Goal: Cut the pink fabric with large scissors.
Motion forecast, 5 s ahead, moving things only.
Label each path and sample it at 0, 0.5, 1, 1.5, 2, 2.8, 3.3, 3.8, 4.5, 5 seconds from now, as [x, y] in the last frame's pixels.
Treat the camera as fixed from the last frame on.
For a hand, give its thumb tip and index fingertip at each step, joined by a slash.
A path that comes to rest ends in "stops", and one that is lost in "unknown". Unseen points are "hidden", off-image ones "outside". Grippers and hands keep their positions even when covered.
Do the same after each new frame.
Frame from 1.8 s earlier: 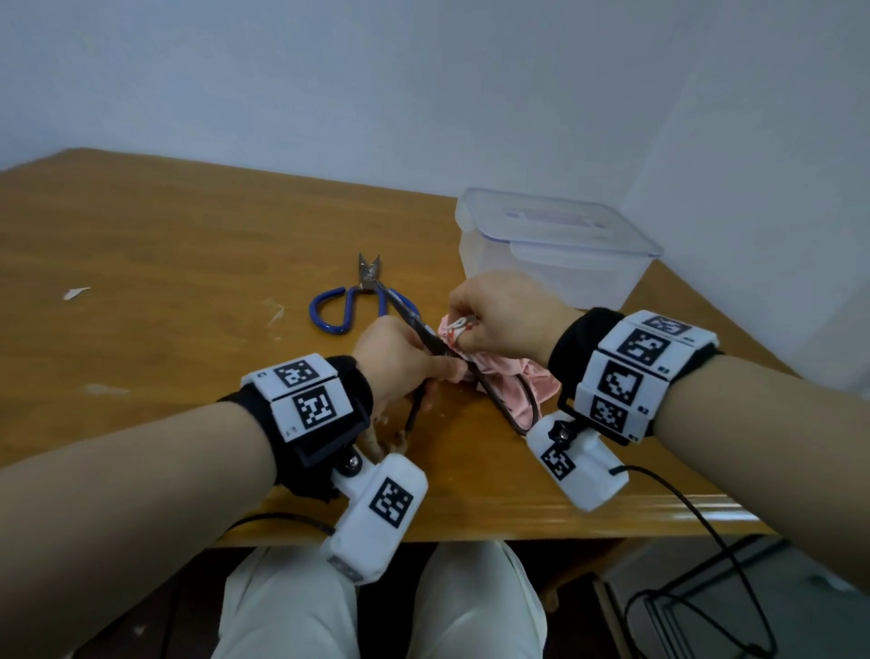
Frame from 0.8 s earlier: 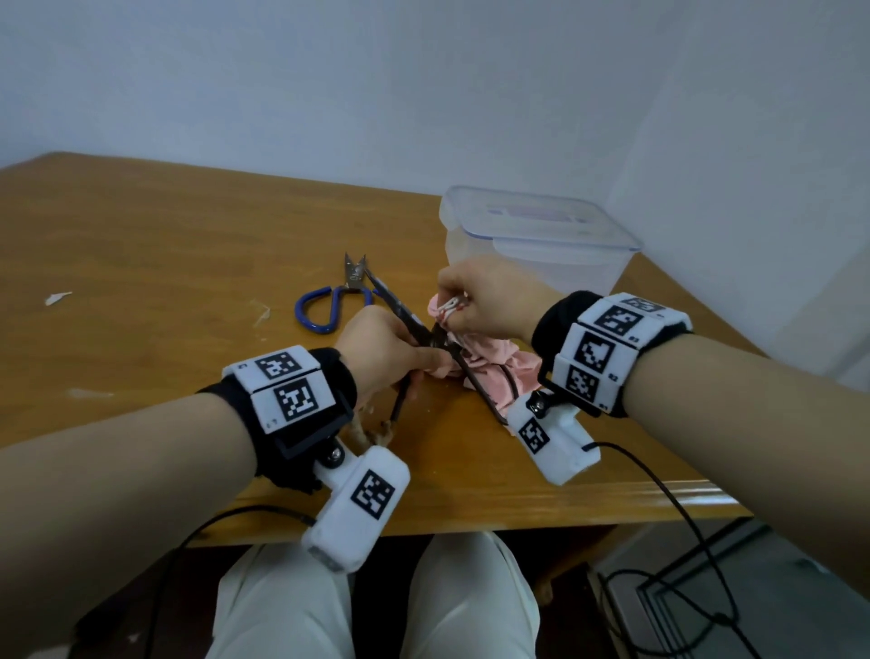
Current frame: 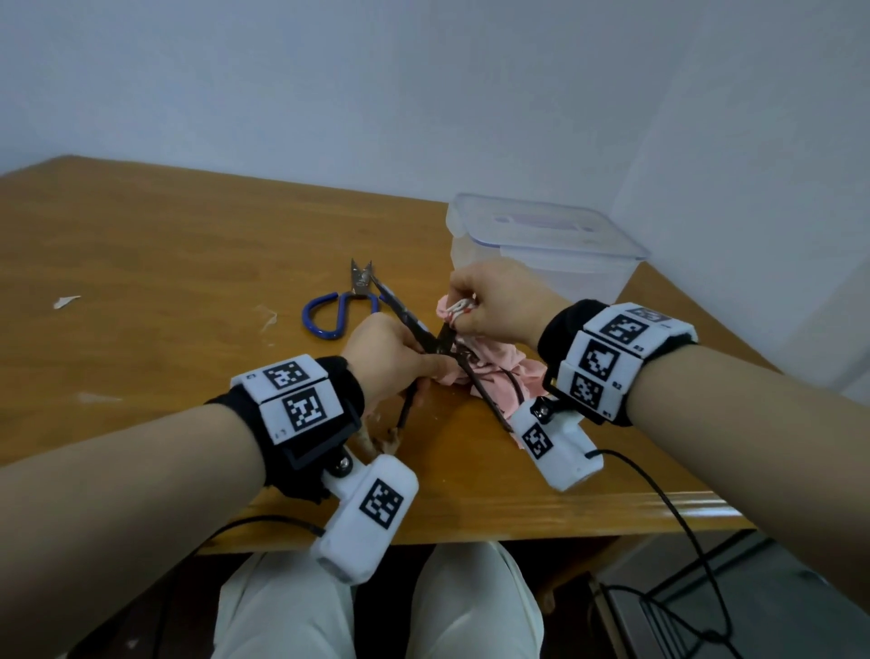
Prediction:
pink fabric: [495, 364] [494, 364] [499, 380] [500, 381] [494, 378] [500, 377] [500, 376] [499, 377] [499, 372] [498, 363]
right hand: [452, 322]/[452, 311] [446, 328]/[442, 311] [442, 347]/[430, 340] [443, 349]/[435, 339] [449, 333]/[443, 321] [458, 337]/[450, 331] [451, 336]/[443, 325] [450, 336]/[442, 328] [461, 328]/[454, 319] [467, 311]/[462, 303]

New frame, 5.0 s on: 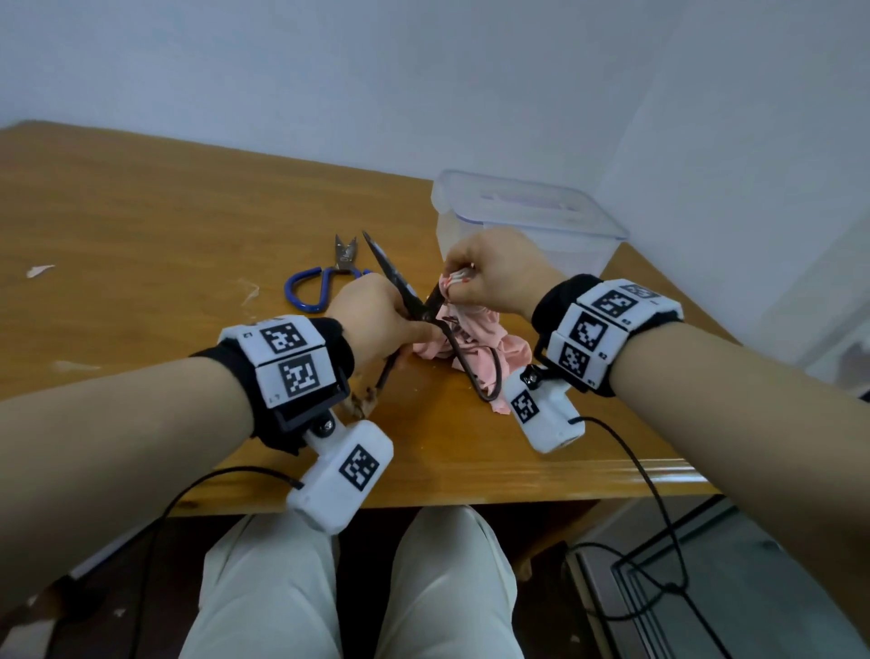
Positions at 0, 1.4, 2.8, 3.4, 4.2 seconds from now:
right hand: [447, 286]/[443, 278] [442, 284]/[443, 277] [451, 268]/[453, 263] [448, 274]/[451, 269] [486, 244]/[480, 244]

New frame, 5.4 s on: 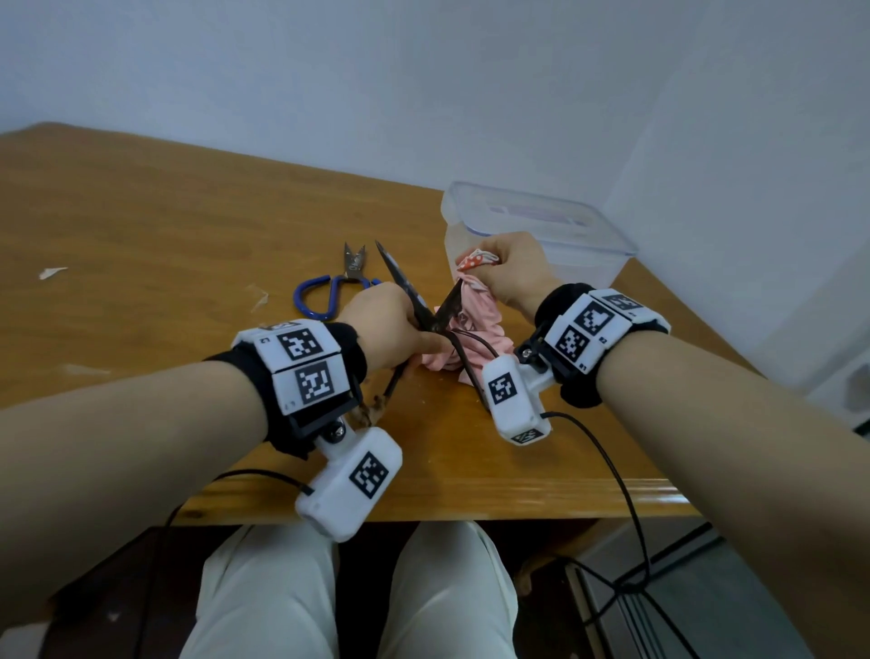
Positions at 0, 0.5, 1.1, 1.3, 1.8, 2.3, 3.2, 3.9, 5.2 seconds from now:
large black scissors: [434, 325] [439, 331] [442, 329] [443, 328] [430, 272] [423, 273] [422, 284] [450, 286] [439, 362]
pink fabric: [474, 325] [489, 327] [481, 326] [481, 324] [493, 342] [485, 336] [483, 347] [483, 349] [496, 366]
left hand: [450, 341]/[402, 349] [458, 345]/[423, 368] [459, 343]/[423, 363] [462, 343]/[427, 357] [436, 280]/[423, 301] [417, 276]/[417, 288] [409, 281]/[427, 299] [431, 295]/[410, 264] [443, 361]/[428, 376]
right hand: [467, 270]/[457, 263] [503, 258]/[490, 255] [466, 271]/[474, 269] [481, 264]/[491, 277] [514, 257]/[501, 268] [475, 234]/[484, 253] [451, 273]/[462, 295] [488, 306]/[492, 304] [431, 360]/[433, 328]

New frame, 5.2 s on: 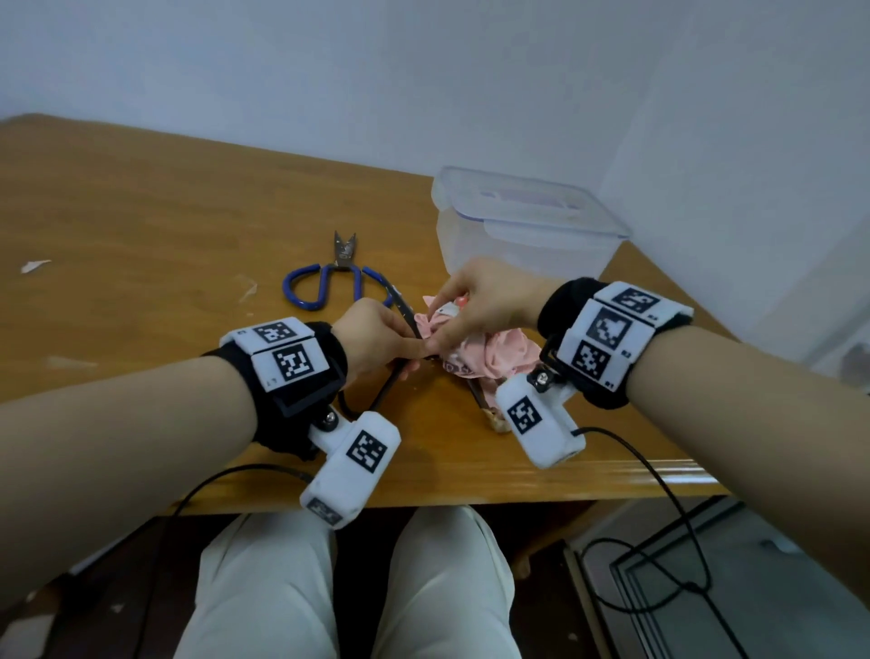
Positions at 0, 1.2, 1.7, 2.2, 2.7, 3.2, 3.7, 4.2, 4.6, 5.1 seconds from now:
large black scissors: [430, 348] [447, 342] [447, 347] [452, 341] [456, 346] [455, 347] [458, 346] [460, 350] stops
pink fabric: [487, 351] [491, 350] [490, 354] [492, 341] [487, 333] [488, 332] [487, 327] [479, 321] [475, 317] [472, 318]
left hand: [434, 347]/[419, 363] [450, 347]/[433, 367] [452, 350]/[437, 369] [457, 346]/[441, 362] [461, 346]/[438, 370] [461, 345]/[436, 368] [464, 346]/[437, 369] [464, 350]/[437, 374] [469, 357]/[439, 380] [466, 357]/[438, 381]
right hand: [421, 346]/[423, 315] [435, 312]/[437, 311] [443, 318]/[439, 315] [437, 295]/[438, 292] [430, 288]/[431, 284] [430, 296]/[434, 291] [431, 297]/[439, 290] [420, 285]/[431, 281] [420, 288]/[429, 281] [416, 298]/[422, 288]

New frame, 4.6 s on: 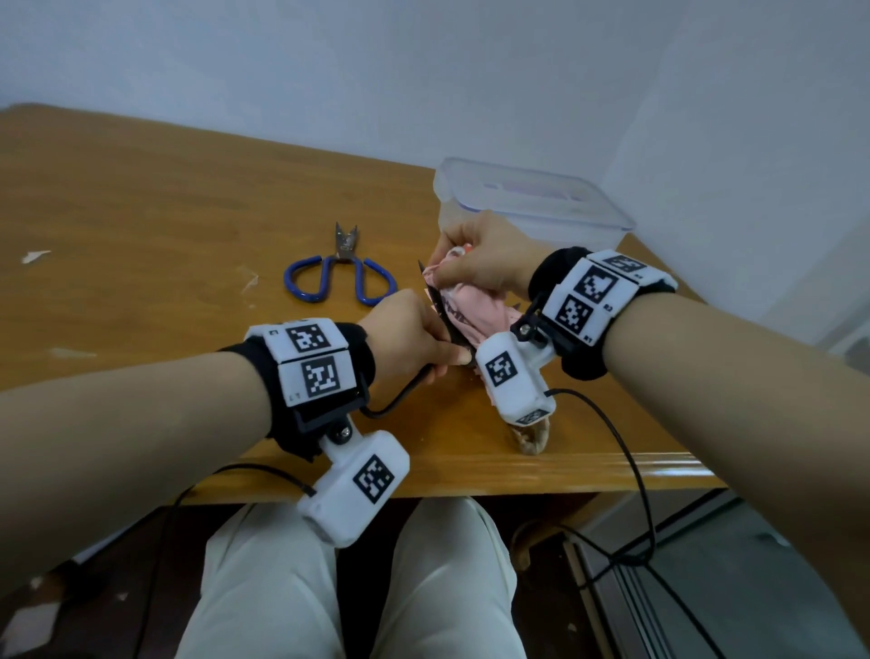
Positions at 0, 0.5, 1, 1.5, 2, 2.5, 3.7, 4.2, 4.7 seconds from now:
pink fabric: [477, 308] [474, 310] [474, 303] [490, 311] [488, 328] [488, 334] [491, 342] [494, 340] [491, 333]
right hand: [421, 279]/[431, 272] [417, 289]/[424, 280] [421, 264]/[430, 255] [454, 265]/[447, 260] [475, 322]/[435, 301] [438, 311]/[439, 299] [458, 339]/[458, 322] [456, 334]/[453, 318] [446, 315]/[446, 296]

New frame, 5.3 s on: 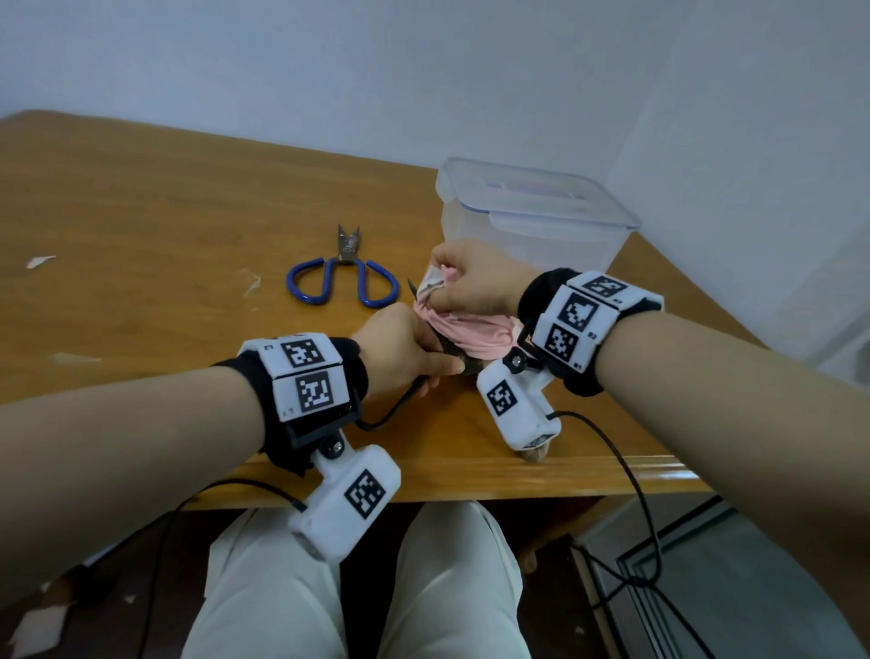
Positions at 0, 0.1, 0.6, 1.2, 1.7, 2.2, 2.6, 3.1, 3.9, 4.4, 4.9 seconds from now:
pink fabric: [473, 330] [475, 328] [474, 332] [472, 333] [483, 323] [479, 332] [475, 325] [470, 316] [460, 308] [457, 312] [453, 307]
left hand: [463, 357]/[433, 382] [466, 356]/[436, 381] [455, 352]/[442, 369] [461, 356]/[441, 368] [464, 353]/[443, 365] [460, 356]/[439, 368] [468, 358]/[443, 371] [467, 357]/[441, 370] [459, 357]/[438, 373] [458, 358]/[439, 375] [453, 356]/[444, 367]
right hand: [426, 301]/[440, 286] [431, 309]/[442, 286] [423, 311]/[429, 291] [430, 287]/[431, 278] [450, 284]/[452, 275] [446, 312]/[432, 304] [447, 308]/[444, 299] [442, 288]/[427, 292] [435, 286]/[432, 277] [431, 292]/[428, 285] [426, 287]/[421, 282]

